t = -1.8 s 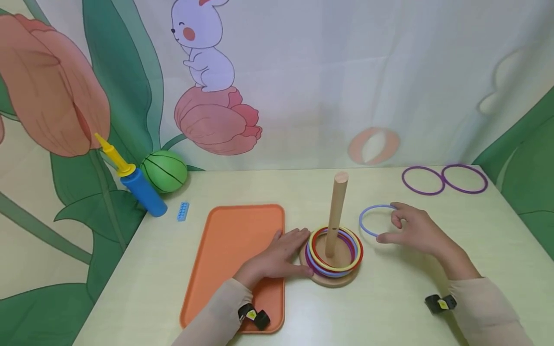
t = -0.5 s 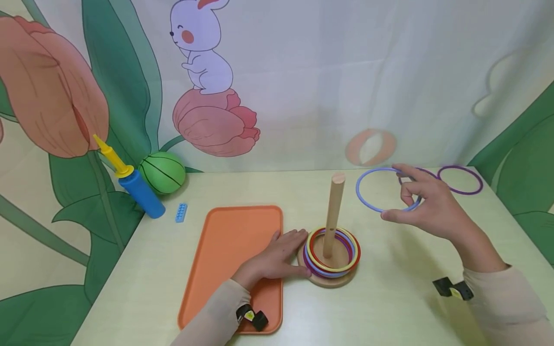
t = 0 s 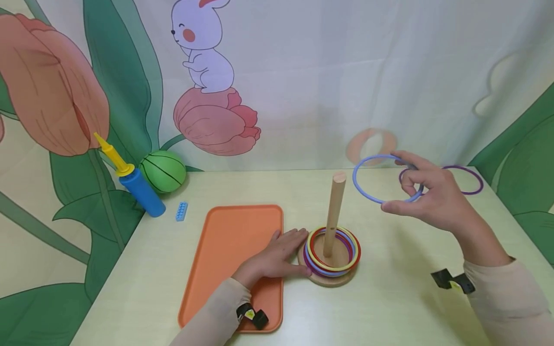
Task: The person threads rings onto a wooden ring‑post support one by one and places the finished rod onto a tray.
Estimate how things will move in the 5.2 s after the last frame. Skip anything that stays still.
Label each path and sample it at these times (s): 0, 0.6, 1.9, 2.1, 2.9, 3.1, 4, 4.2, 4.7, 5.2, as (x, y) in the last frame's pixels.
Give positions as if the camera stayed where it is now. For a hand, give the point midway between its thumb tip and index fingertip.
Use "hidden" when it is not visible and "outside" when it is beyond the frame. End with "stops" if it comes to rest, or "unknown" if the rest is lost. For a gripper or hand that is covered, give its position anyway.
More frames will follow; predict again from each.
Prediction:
light blue ring: (387, 180) (381, 166) (345, 207) (344, 211) (339, 230) (338, 233) (335, 242) (334, 243) (332, 245) (332, 247)
right hand: (391, 200) (388, 192) (347, 229) (344, 232) (342, 246) (342, 250) (337, 253) (335, 254) stops

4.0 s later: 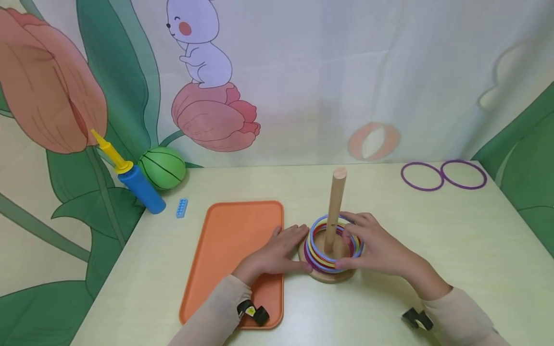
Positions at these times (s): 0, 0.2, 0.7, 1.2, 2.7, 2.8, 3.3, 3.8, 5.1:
purple ring: (422, 176) (422, 176) (422, 176) (422, 176) (422, 176) (418, 179) (409, 196) (403, 193) (402, 172)
right hand: (337, 250) (336, 252) (334, 252) (333, 253) (403, 190) (400, 193) (397, 208) (396, 203) (397, 186)

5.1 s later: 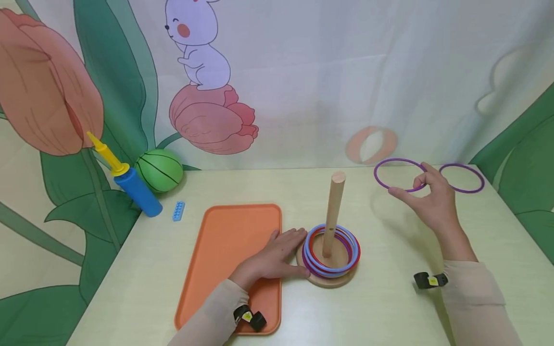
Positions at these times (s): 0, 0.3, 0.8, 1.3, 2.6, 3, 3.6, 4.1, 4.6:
purple ring: (401, 175) (402, 172) (403, 164) (402, 160) (346, 198) (342, 211) (338, 230) (332, 238) (332, 242)
right hand: (395, 189) (396, 186) (400, 182) (400, 183) (351, 229) (344, 236) (340, 247) (335, 251) (335, 255)

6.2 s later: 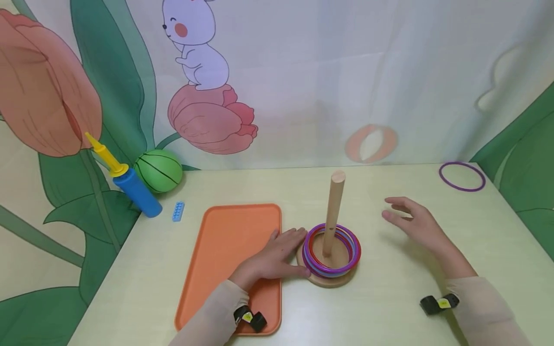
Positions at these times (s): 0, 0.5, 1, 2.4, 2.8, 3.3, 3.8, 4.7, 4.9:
purple ring: (462, 176) (462, 176) (461, 177) (438, 174) (440, 159) (436, 153) (428, 158) (382, 185) (377, 185)
right hand: (376, 203) (446, 197) (440, 191) (430, 186) (435, 174) (437, 176) (433, 190) (402, 220) (396, 219)

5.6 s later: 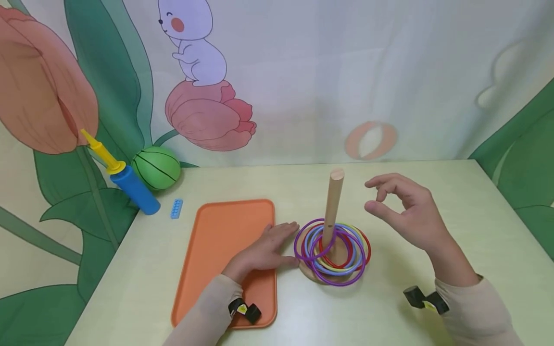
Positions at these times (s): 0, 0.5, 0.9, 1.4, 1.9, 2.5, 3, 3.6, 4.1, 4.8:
right hand: (366, 205) (361, 206) (359, 208) (352, 211) (339, 212) (328, 211) stops

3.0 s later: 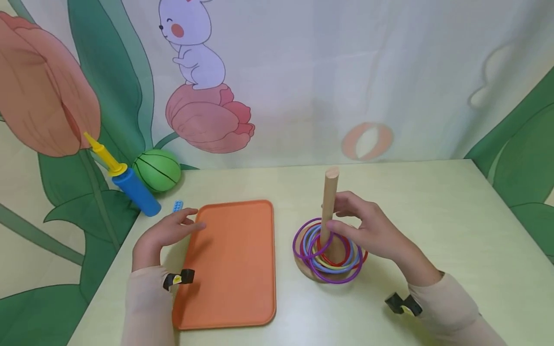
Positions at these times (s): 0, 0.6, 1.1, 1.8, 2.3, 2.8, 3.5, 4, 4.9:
light blue ring: (332, 248) (332, 248) (332, 248) (333, 247) (342, 241) (347, 235) (344, 237) (342, 239) (341, 241)
purple ring: (335, 257) (335, 257) (335, 257) (334, 257) (345, 252) (352, 245) (349, 248) (345, 246) (349, 254)
purple ring: (313, 238) (313, 238) (313, 238) (315, 237) (324, 230) (329, 224) (326, 227) (324, 228) (323, 230)
wooden ring post with stacked rings: (325, 237) (325, 238) (326, 237) (327, 236) (337, 228) (342, 223) (339, 226) (337, 226) (336, 230)
orange tray: (229, 260) (229, 261) (230, 260) (237, 260) (253, 258) (271, 258) (298, 256) (320, 258) (329, 259)
left hand: (210, 214) (201, 232) (201, 236) (210, 234) (223, 232) (236, 229) (257, 226) (274, 227) (282, 226)
right hand: (323, 212) (320, 215) (320, 213) (322, 212) (330, 203) (336, 196) (333, 198) (331, 197) (330, 204)

